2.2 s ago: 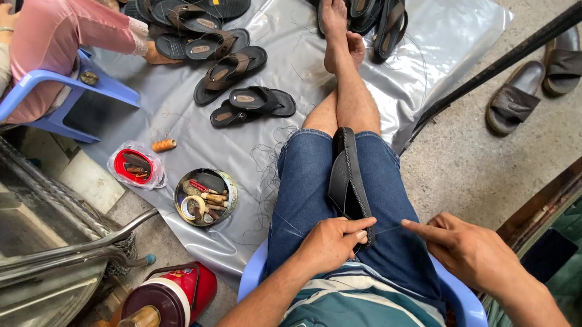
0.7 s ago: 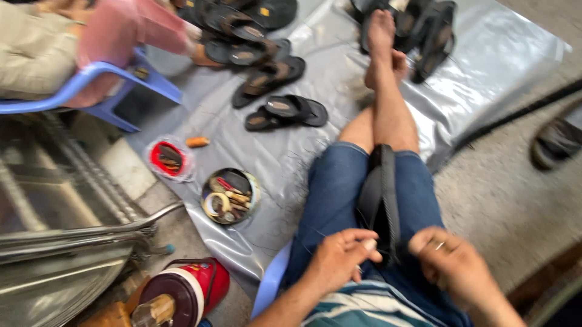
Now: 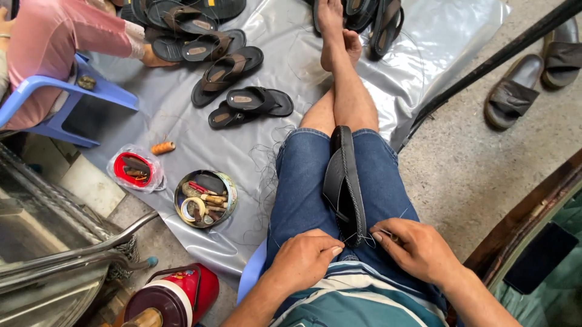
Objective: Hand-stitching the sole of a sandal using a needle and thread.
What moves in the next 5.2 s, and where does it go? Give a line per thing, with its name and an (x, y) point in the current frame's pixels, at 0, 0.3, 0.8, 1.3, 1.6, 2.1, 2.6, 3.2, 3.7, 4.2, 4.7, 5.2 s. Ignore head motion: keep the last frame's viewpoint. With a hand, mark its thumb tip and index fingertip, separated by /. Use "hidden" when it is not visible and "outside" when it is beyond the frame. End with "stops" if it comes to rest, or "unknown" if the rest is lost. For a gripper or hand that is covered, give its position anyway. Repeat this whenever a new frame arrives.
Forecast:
black thong sandal: (346, 184) (346, 184) (349, 186) (343, 185) (334, 190) (334, 190) (339, 184) (339, 184) (340, 184) (350, 195) (337, 183) (340, 184)
wooden-handled stitching awl: (393, 237) (396, 234) (398, 236) (399, 242) (411, 207) (368, 233) (369, 234) (370, 236) (370, 237) (371, 240) (372, 243) (373, 246)
thin stitching thread: (364, 238) (362, 239) (364, 238) (329, 224) (309, 217) (328, 232) (354, 239) (356, 241) (359, 241) hidden hidden hidden
left hand: (334, 251)/(340, 249) (342, 258)/(346, 258) (366, 261)/(354, 231) (362, 262)/(366, 232) (250, 207)/(251, 197) (309, 230)/(313, 217) (352, 246)/(347, 242) (356, 246)/(354, 246) (358, 247)/(357, 247) (360, 255)/(361, 256) (352, 247)/(361, 244) (346, 250)/(362, 235)
right hand: (380, 238)/(376, 234) (381, 235)/(378, 236) (383, 239)/(375, 235) (379, 246)/(384, 261) (413, 215)/(394, 202) (386, 244)/(364, 235) (389, 244)/(364, 236) (388, 248)/(368, 238) (382, 246)/(372, 237) (360, 156)/(359, 145) (330, 150)/(334, 123) (384, 261)/(373, 248)

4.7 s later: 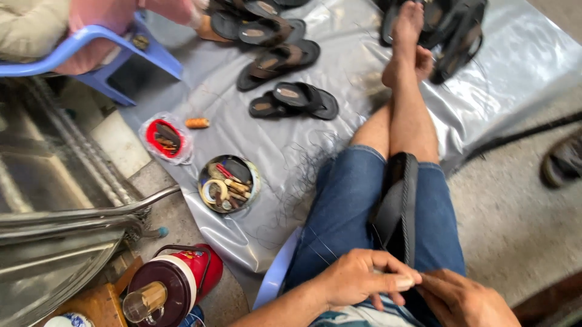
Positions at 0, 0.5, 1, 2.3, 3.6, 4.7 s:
wooden-handled stitching awl: (413, 277) (414, 281) (471, 298) hidden (440, 292) (412, 275)
thin stitching thread: hidden hidden (426, 280) (470, 267) (423, 283) (400, 278)
left hand: (403, 282)/(410, 280) (391, 282)/(411, 269) (383, 277)/(411, 266) (383, 279)/(384, 271) (409, 300)/(419, 272) (396, 284)/(394, 278)
right hand: (399, 174)/(404, 143) (425, 299)/(414, 282) (443, 307)/(439, 275) outside (422, 297)/(429, 302) (438, 292)/(411, 275)

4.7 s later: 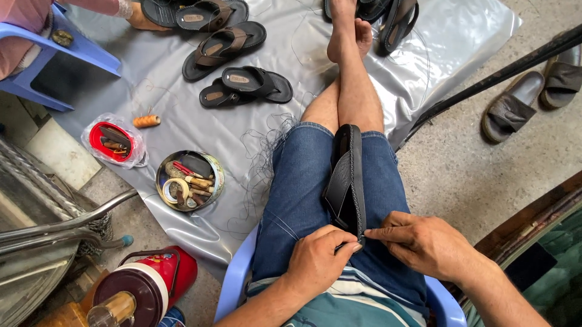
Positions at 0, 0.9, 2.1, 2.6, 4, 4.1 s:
wooden-handled stitching awl: (369, 236) (370, 234) (372, 235) (417, 239) (522, 224) (537, 211)
thin stitching thread: (358, 241) (360, 239) hidden (383, 232) (407, 222) (397, 219)
left hand: (354, 246)/(352, 241) (356, 246)/(357, 243) (353, 242)/(367, 227) (352, 238)/(371, 221) (339, 243)/(343, 237) (338, 245)/(343, 238)
right hand: (393, 248)/(369, 236) (387, 248)/(370, 236) (384, 248)/(375, 240) (398, 251)/(394, 224) (561, 192)/(554, 184) (510, 194)/(513, 178)

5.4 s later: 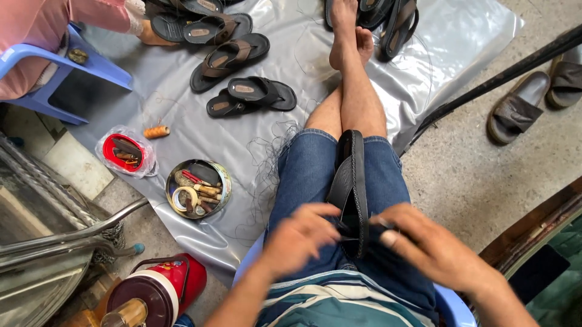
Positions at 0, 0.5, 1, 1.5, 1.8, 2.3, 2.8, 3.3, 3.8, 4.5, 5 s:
wooden-handled stitching awl: (387, 227) (370, 235) (373, 235) (374, 236) (376, 236) (374, 235) (375, 236) (374, 235) (409, 233) (388, 240) (532, 224)
thin stitching thread: (350, 239) (334, 235) (356, 237) (349, 235) (348, 234) (347, 233) (340, 238) (353, 229) (372, 229) (346, 238) (391, 230)
left hand: (329, 233)/(334, 238) (331, 240)/(335, 230) (359, 245)/(357, 241) (362, 247)/(362, 243) (364, 248)/(363, 244) (364, 247)/(363, 243) (349, 247)/(352, 248) (348, 239)/(369, 219) (352, 241)/(366, 224) (340, 256)/(343, 221) (334, 244)/(337, 237)
right hand: (388, 238)/(373, 226) (391, 247)/(369, 238) (398, 247)/(371, 235) (395, 251)/(373, 237) (395, 249)/(376, 237) (389, 248)/(374, 235) (390, 249)/(375, 238) (394, 254)/(375, 233) (389, 237)/(383, 237) (377, 244)/(362, 240) (565, 184)/(565, 191)

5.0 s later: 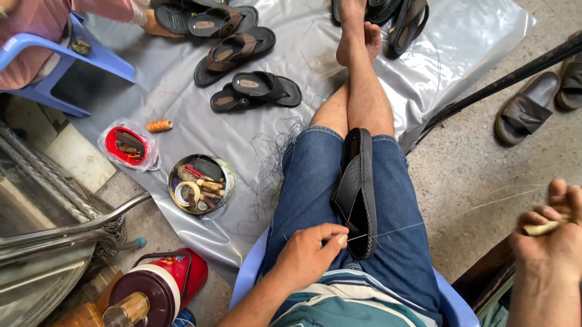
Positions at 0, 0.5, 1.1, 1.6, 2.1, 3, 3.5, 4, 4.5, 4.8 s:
black thong sandal: (355, 193) (355, 193) (355, 193) (355, 193) (398, 189) (314, 203) (329, 194) (321, 196) (312, 196) (313, 194)
wooden-handled stitching awl: (542, 227) (399, 232) (402, 235) (407, 224) (402, 223) (394, 222) (388, 231) (380, 228) (376, 226) (377, 223)
thin stitching thread: (405, 228) (374, 238) (380, 243) (367, 241) (386, 266) (254, 257) (210, 254) hidden hidden hidden
left hand: (341, 243)/(343, 235) (347, 271)/(354, 277) (355, 242)/(364, 227) (352, 205)/(335, 175) (367, 229)/(385, 210) (277, 225)/(293, 223) (188, 230)/(188, 228) (221, 215)/(221, 192) (250, 184)/(246, 157) (250, 182)/(247, 156)
right hand: (577, 188)/(578, 195) (384, 237)/(382, 235) (390, 239)/(383, 236) (393, 223)/(387, 221) (575, 187)/(551, 167) (373, 221)/(370, 206) (368, 237)/(366, 224) (362, 234)/(359, 220) (358, 230)/(354, 216) (360, 229)/(355, 214)

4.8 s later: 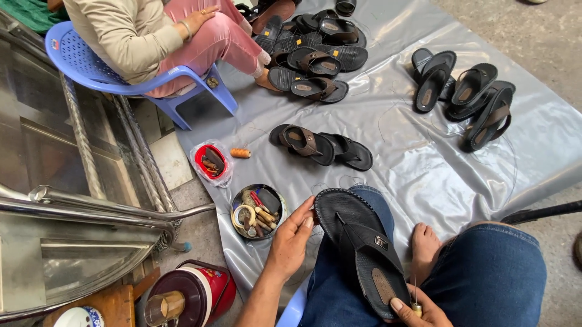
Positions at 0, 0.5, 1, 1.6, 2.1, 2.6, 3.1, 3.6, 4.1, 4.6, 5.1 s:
black thong sandal: (360, 252) (405, 250) (512, 252) (430, 259) (418, 254) (415, 258) (417, 267) (418, 261) (416, 268) (413, 249) (412, 246)
wooden-handled stitching awl: (416, 304) (492, 317) outside (468, 199) (445, 197) (436, 203) (443, 215) (441, 213) (431, 206) (434, 299) (431, 308)
thin stitching thread: hidden hidden hidden (354, 280) (411, 305) (403, 311) (403, 317) (402, 311) (413, 321) (409, 313) (409, 311)
left hand: (312, 223)/(314, 199) (344, 227)/(356, 220) (407, 271)/(423, 281) (283, 261)/(292, 260) (410, 323)/(414, 301) (419, 323)/(413, 297) (403, 288)/(401, 257) (400, 269)/(399, 230) (408, 320)/(405, 289) (413, 321)/(411, 311) (412, 316)/(410, 309)
right hand: (397, 304)/(394, 288) (462, 304)/(469, 279) outside (454, 208)/(467, 187) (440, 207)/(456, 189) (433, 212)/(446, 199) (435, 223)/(453, 199) (436, 223)/(450, 196) (428, 216)/(435, 204) (459, 322)/(434, 296) outside/(429, 309)

